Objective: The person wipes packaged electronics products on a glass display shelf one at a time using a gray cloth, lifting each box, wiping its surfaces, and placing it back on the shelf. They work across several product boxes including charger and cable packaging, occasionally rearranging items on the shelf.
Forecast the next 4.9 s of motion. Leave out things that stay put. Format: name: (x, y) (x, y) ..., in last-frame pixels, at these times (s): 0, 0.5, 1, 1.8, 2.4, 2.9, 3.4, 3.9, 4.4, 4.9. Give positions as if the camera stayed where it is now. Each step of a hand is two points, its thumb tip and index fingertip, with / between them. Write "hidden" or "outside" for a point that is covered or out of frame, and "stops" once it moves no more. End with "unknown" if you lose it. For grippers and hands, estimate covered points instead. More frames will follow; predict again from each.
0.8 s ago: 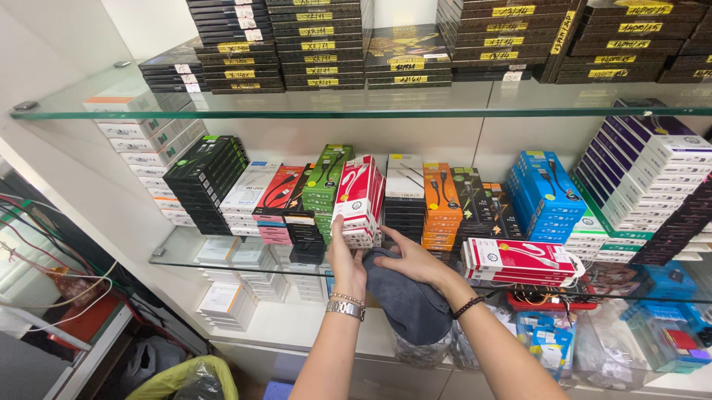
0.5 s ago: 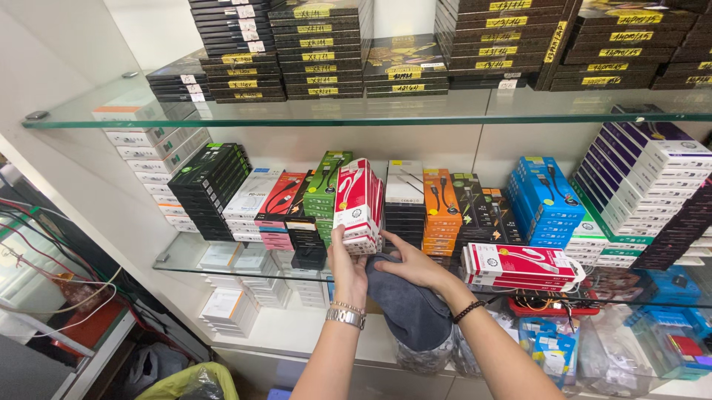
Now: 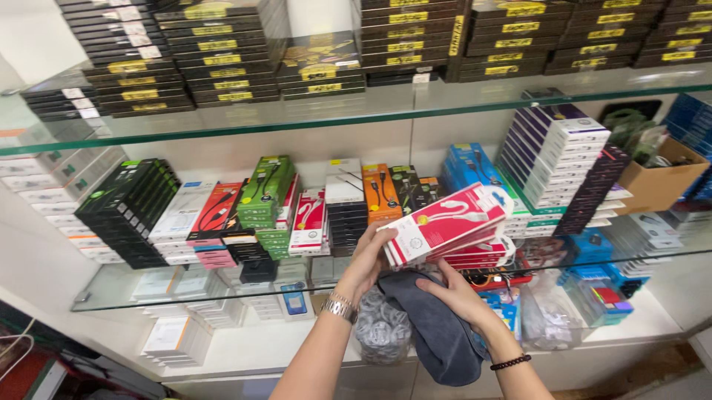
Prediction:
gray cloth: (437, 330) (456, 301) (414, 326) (380, 303) (414, 343) (529, 346) (570, 317) (462, 351) (310, 263) (322, 283)
tall stack of red-and-white cable boxes: (447, 226) (471, 221) stops
short stack of red-and-white cable boxes: (309, 222) (309, 222) (309, 222) (315, 241) (369, 293) (564, 271) (570, 236) (553, 244) stops
left hand: (393, 229)/(398, 224) (409, 200)/(405, 212) (294, 235)/(297, 244) (303, 264)/(298, 270) (373, 342)/(342, 300) (533, 284)/(504, 257) (560, 271)/(545, 237) (413, 281)/(418, 276) (293, 259)/(290, 253) (298, 260)/(298, 255)
right hand: (419, 281)/(421, 260) (449, 253)/(443, 261) (395, 280)/(384, 284) (379, 261)/(369, 258) (387, 326)/(384, 279) (558, 288)/(541, 285) (563, 246)/(561, 263) (446, 324)/(438, 296) (302, 281)/(304, 241) (328, 258)/(332, 234)

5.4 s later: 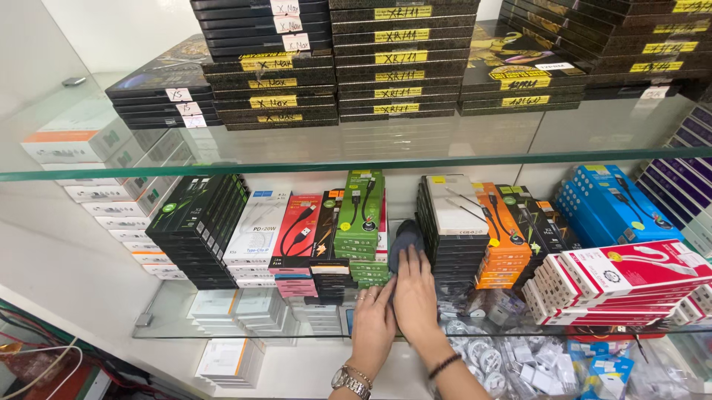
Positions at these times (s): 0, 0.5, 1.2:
gray cloth: (405, 247) (403, 245) (408, 280)
left hand: (387, 309)/(391, 280) (389, 305)/(390, 278) (381, 300)/(381, 296)
right hand: (398, 278)/(404, 244) (398, 249)/(393, 231) (410, 299)/(403, 275)

